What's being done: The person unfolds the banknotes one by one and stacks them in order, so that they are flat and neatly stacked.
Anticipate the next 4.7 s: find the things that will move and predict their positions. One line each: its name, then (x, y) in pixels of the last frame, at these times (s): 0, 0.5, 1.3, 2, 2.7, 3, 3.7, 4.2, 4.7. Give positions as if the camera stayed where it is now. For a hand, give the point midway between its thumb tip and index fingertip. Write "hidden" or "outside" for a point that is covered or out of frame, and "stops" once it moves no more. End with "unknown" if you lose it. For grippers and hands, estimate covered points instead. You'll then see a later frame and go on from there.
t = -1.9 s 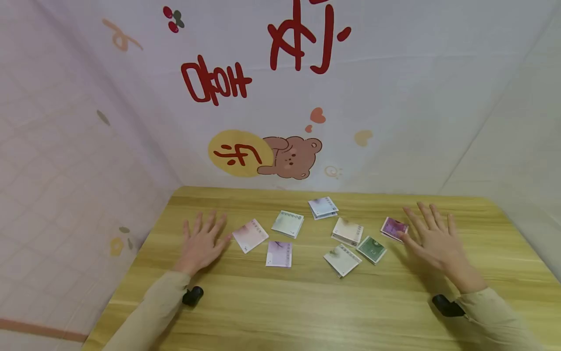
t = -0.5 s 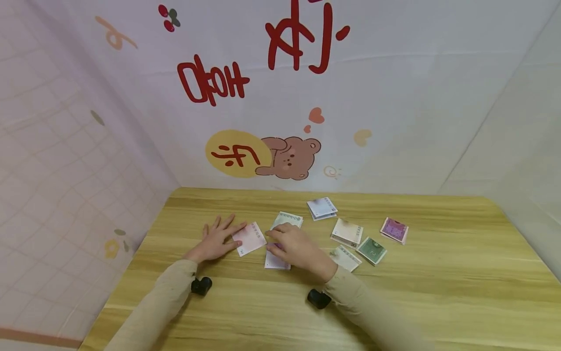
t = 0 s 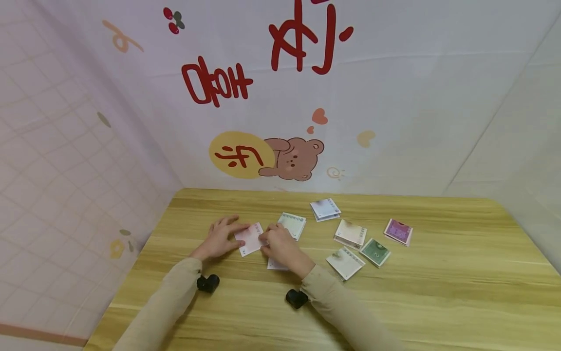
pink 100 banknote: (250, 239) (250, 240) (258, 233) (288, 236) (300, 241) (303, 242) (312, 247) (312, 248) (317, 248)
left hand: (245, 235) (245, 233) (250, 225) (280, 232) (296, 240) (305, 243) (312, 244) (303, 236) (296, 242)
right hand: (260, 246) (261, 247) (271, 239) (299, 235) (307, 235) (308, 235) (315, 237) (325, 238) (339, 241)

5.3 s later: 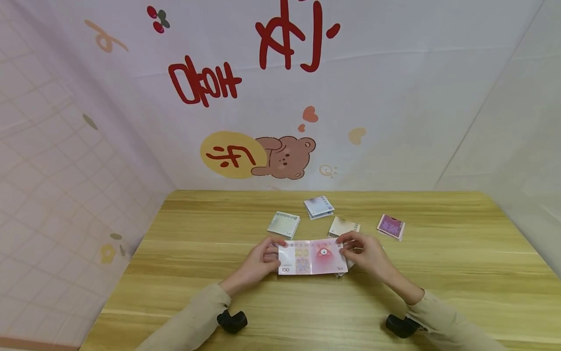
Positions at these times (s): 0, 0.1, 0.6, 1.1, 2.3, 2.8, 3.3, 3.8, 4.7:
pink 100 banknote: (312, 257) (311, 261) (306, 269) (298, 280) (279, 293) stops
left hand: (284, 256) (282, 259) (278, 269) (269, 282) (252, 293) (251, 291) (255, 272) (259, 253) (262, 228)
right hand: (341, 250) (340, 253) (336, 263) (328, 274) (309, 286) (306, 291) (307, 280) (304, 262) (296, 235)

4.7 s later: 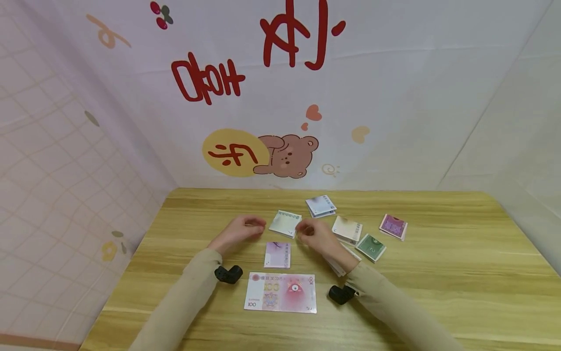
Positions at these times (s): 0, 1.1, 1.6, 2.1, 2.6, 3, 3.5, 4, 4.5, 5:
light green 50 banknote: (285, 223) (286, 224) (286, 225) (290, 229) (292, 233) (294, 238) (298, 241) (300, 247) (301, 246) (298, 241)
left hand: (264, 227) (277, 224) (277, 225) (280, 230) (282, 236) (283, 239) (295, 242) (304, 238) (303, 236) (285, 231)
right hand: (298, 234) (298, 231) (299, 229) (304, 230) (306, 234) (308, 238) (309, 240) (305, 241) (304, 238) (312, 240)

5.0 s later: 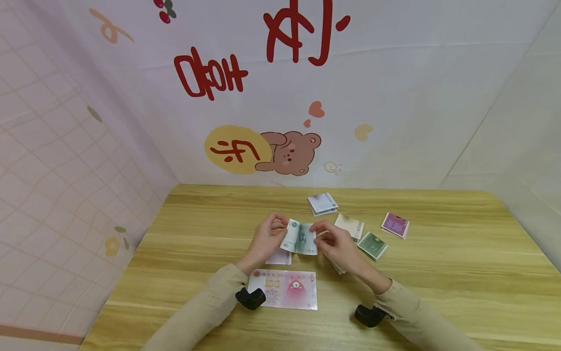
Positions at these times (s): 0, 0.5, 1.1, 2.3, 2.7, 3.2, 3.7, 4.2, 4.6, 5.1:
light green 50 banknote: (300, 238) (298, 239) (295, 243) (289, 270) (285, 280) (282, 290) stops
left hand: (287, 229) (277, 228) (268, 236) (260, 261) (256, 272) (254, 281) stops
right hand: (314, 238) (323, 239) (324, 243) (319, 267) (315, 277) (312, 286) stops

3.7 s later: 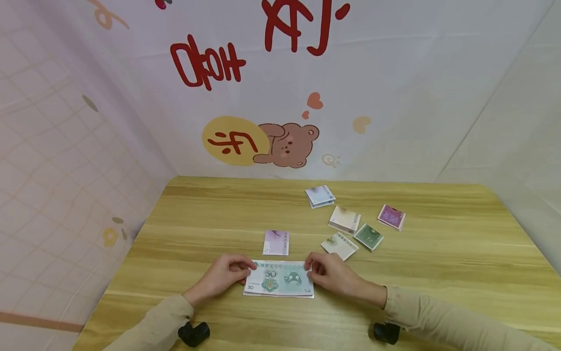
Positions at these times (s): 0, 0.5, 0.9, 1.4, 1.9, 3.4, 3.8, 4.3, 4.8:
light green 50 banknote: (280, 279) (280, 278) (282, 277) (281, 278) (280, 279) (291, 284) stops
left hand: (252, 273) (253, 272) (252, 272) (253, 272) (253, 272) (292, 245) (308, 240) (321, 231) (330, 213)
right hand: (308, 274) (308, 274) (308, 273) (308, 274) (307, 274) (328, 243) (353, 228) (363, 222) (357, 223)

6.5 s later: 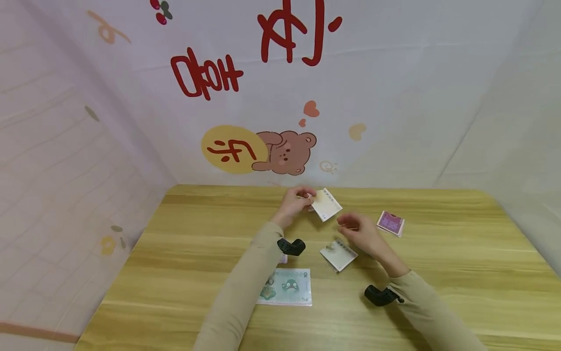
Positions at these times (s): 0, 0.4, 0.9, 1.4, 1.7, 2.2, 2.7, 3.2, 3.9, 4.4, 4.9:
beige 20 banknote: (325, 204) (325, 206) (324, 217) (320, 223) (316, 223) (309, 227) (307, 228) (297, 239) (285, 257) (276, 277) (276, 285)
left hand: (316, 199) (317, 208) (320, 217) (316, 212) (303, 211) (288, 219) (279, 226) (271, 235) (256, 255) (250, 272) (249, 282)
right hand: (340, 226) (341, 215) (333, 218) (326, 217) (332, 218) (334, 223) (335, 226) (326, 238) (311, 253) (304, 271) (306, 281)

